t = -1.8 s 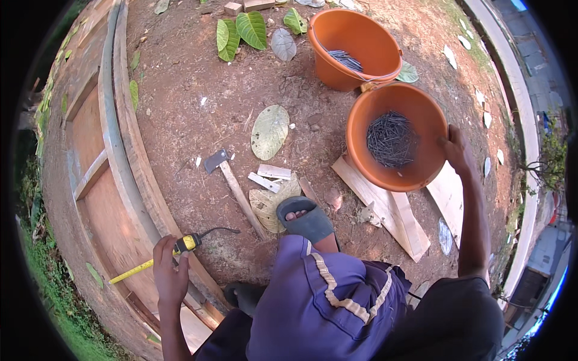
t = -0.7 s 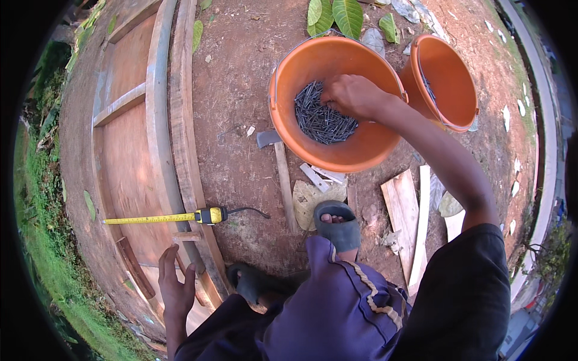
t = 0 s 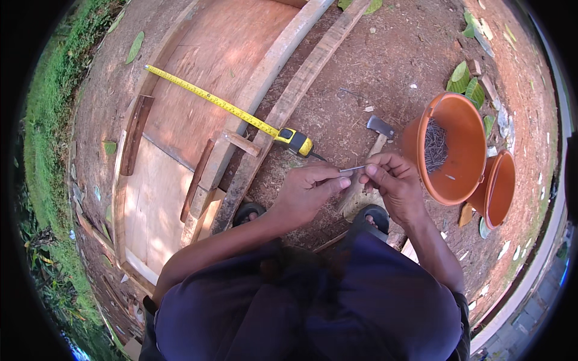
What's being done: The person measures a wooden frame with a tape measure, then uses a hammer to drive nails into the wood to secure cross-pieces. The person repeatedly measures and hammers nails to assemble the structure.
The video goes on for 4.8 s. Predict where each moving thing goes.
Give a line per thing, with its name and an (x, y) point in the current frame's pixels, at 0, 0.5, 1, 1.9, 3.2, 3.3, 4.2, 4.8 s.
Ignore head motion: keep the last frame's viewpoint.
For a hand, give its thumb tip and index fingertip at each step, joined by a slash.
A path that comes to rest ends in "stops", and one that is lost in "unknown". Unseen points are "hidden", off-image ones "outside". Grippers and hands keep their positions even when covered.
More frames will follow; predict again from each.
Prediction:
wooden-handled hatchet hammer: (375, 149) (375, 149) (375, 161) (278, 164) (294, 162) (287, 165) (285, 139) (372, 121)
single steel nail: (353, 168) (292, 179) (254, 153) hidden hidden hidden hidden hidden
left hand: (344, 186)/(346, 178) (290, 181)/(292, 181) (249, 152)/(250, 147) (256, 151)/(253, 144) (267, 173)/(220, 148) stops
right hand: (369, 167)/(364, 166) (301, 190)/(304, 184) (362, 178)/(377, 176) (308, 191)/(310, 177) (318, 191)/(320, 178) (312, 191)/(314, 177) (308, 178)/(315, 161) (311, 174)/(321, 161)

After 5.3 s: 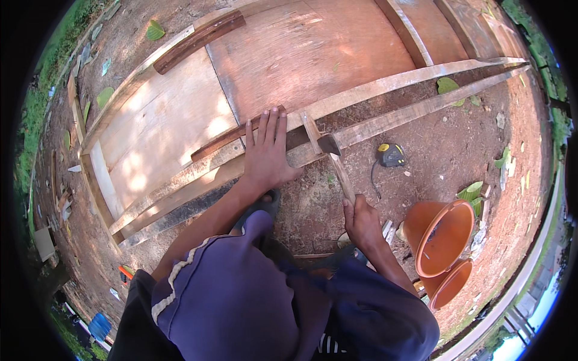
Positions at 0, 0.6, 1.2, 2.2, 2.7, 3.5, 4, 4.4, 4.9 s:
wooden-handled hatchet hammer: (341, 174) (420, 161) (361, 182) (363, 160) (429, 214) (392, 200) (333, 176) (330, 176) (321, 210)
right hand: (346, 200)/(356, 199) (390, 204)/(380, 200) (351, 204)/(357, 199) (360, 197)/(362, 202) (386, 220)/(378, 208) (359, 214)/(362, 207) (337, 198)/(346, 200) (332, 201)/(342, 199) (377, 165)/(406, 156)

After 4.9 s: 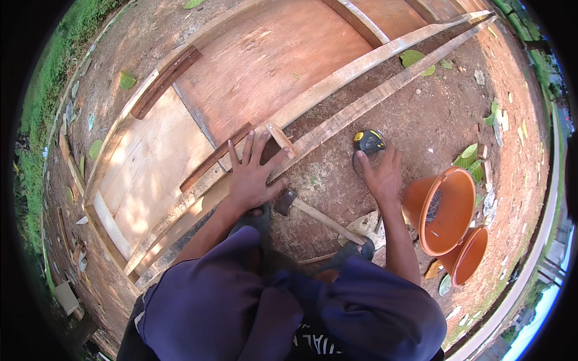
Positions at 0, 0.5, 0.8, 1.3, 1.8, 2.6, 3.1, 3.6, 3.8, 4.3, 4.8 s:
yellow and black tape measure: (368, 143) (330, 207) (321, 210) (317, 222) (359, 234) (336, 206) (344, 202) (343, 197) (340, 194) (336, 192) (362, 213)
left hand: (284, 180)/(286, 150) (314, 186)/(317, 179) (324, 189)/(328, 189) (327, 211)/(324, 196) (202, 52)/(198, 49) (221, 66)/(213, 49) (230, 69)/(219, 50) (227, 65)/(217, 48) (197, 51)/(185, 40) (149, 66)/(143, 64) (163, 80)/(153, 78)
right hand: (361, 157)/(389, 141) (320, 222)/(335, 189) (320, 223)/(335, 192) (321, 220)/(330, 195) (365, 230)/(365, 216) (329, 202)/(332, 192) (338, 199)/(340, 189) (339, 195)/(344, 186) (342, 197)/(348, 189) (359, 210)/(358, 207) (378, 226)/(378, 223)

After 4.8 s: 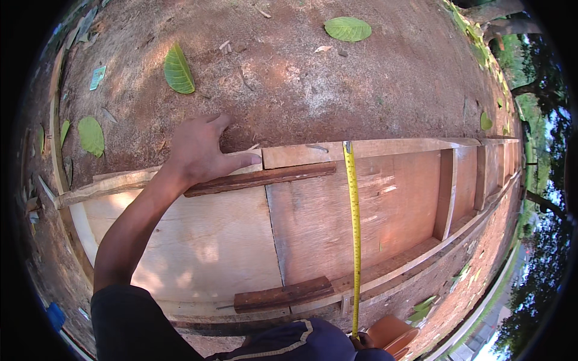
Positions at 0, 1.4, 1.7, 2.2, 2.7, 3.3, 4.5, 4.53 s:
yellow and black tape measure: (357, 341) (355, 333) (350, 339) (364, 326) (356, 323) (318, 326) (315, 304) (315, 305)
left hand: (252, 160)/(227, 120) (236, 106)/(207, 102) (221, 92)/(195, 78) (302, 193)/(289, 158) (312, 314)/(312, 301) (330, 316)/(329, 318) (313, 320)/(318, 313) (314, 320)/(319, 313)
right hand: (351, 335)/(352, 333) (358, 329)/(357, 323) (347, 341)/(346, 333) (358, 329)/(361, 319) (352, 327)/(368, 313) (341, 342)/(340, 331) (356, 332)/(359, 330) (356, 333)/(359, 330)

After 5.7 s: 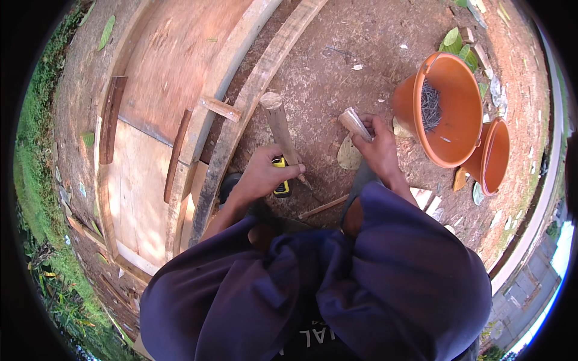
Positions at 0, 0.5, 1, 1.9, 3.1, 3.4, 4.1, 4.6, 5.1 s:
orange bucket of dark nails: (440, 109) (440, 109) (440, 109) (440, 109) (439, 105) (442, 108) (495, 31) stops
yellow and black tape measure: (281, 176) (293, 188) (268, 164) (272, 175) (264, 188) (259, 185) (422, 49) (371, 44) hidden
wooden-handled hatchet hammer: (284, 140) (288, 142) (269, 123) (275, 132) (241, 142) (214, 145) outside (384, 18) (464, 12)
small pale wood block: (359, 125) (319, 153) (298, 133) (306, 147) (284, 153) (270, 141) (440, 35) (396, 37) outside
small reddish wood block: (350, 124) (320, 159) (291, 135) (299, 149) (281, 158) (273, 144) (435, 36) (397, 36) hidden
large dry pale leaf: (350, 152) (350, 152) (369, 148) (355, 113) (355, 113) (355, 113) (355, 113) hidden hidden
left hand: (300, 171)/(299, 166) (304, 168)/(316, 148) (277, 138)/(294, 129) (282, 155)/(304, 144) (273, 167)/(280, 151) (262, 165)/(255, 144) (440, 42)/(430, 36) (396, 33)/(390, 40) (459, 22)/(457, 21)
right hand: (353, 136)/(362, 120) (336, 168)/(335, 153) (391, 170)/(396, 157) (389, 177)/(398, 173) (439, 142)/(424, 136) (431, 151)/(422, 146) (492, 59)/(486, 56) (476, 22)/(468, 28) (471, 6)/(475, 2)

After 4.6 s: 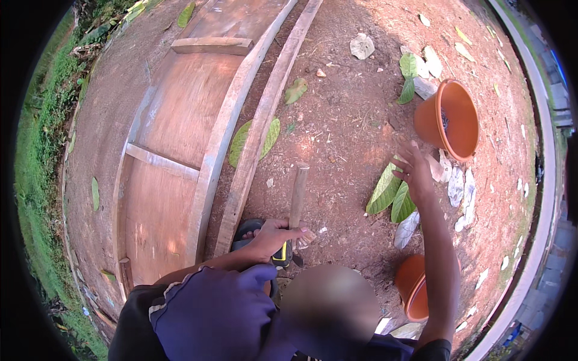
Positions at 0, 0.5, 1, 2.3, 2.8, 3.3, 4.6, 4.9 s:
yellow and black tape measure: (282, 254) hidden hidden (383, 123) (397, 133) (356, 131) (315, 151) (299, 151)
wooden-handled hatchet hammer: (296, 209) (387, 167) (348, 117) (346, 112) stops
small pale wood block: (306, 236) (299, 175) (292, 113) (326, 101) (343, 106) stops
small reddish wood block: (303, 241) hidden hidden hidden hidden (321, 80) stops
left hand: (306, 231)/(307, 229) (382, 181)/(384, 170) (302, 116)/(304, 111) (339, 112)/(339, 106) (388, 110)/(384, 119) (344, 111)/(346, 123) (169, 118)/(174, 118) (170, 120)/(175, 119)
right hand: (415, 145)/(409, 144) (393, 161)/(402, 148) (384, 105)/(385, 95) (399, 106)/(373, 116) (417, 119)/(398, 122) (353, 113)/(354, 119) (319, 156)/(316, 156) (300, 155)/(297, 153)

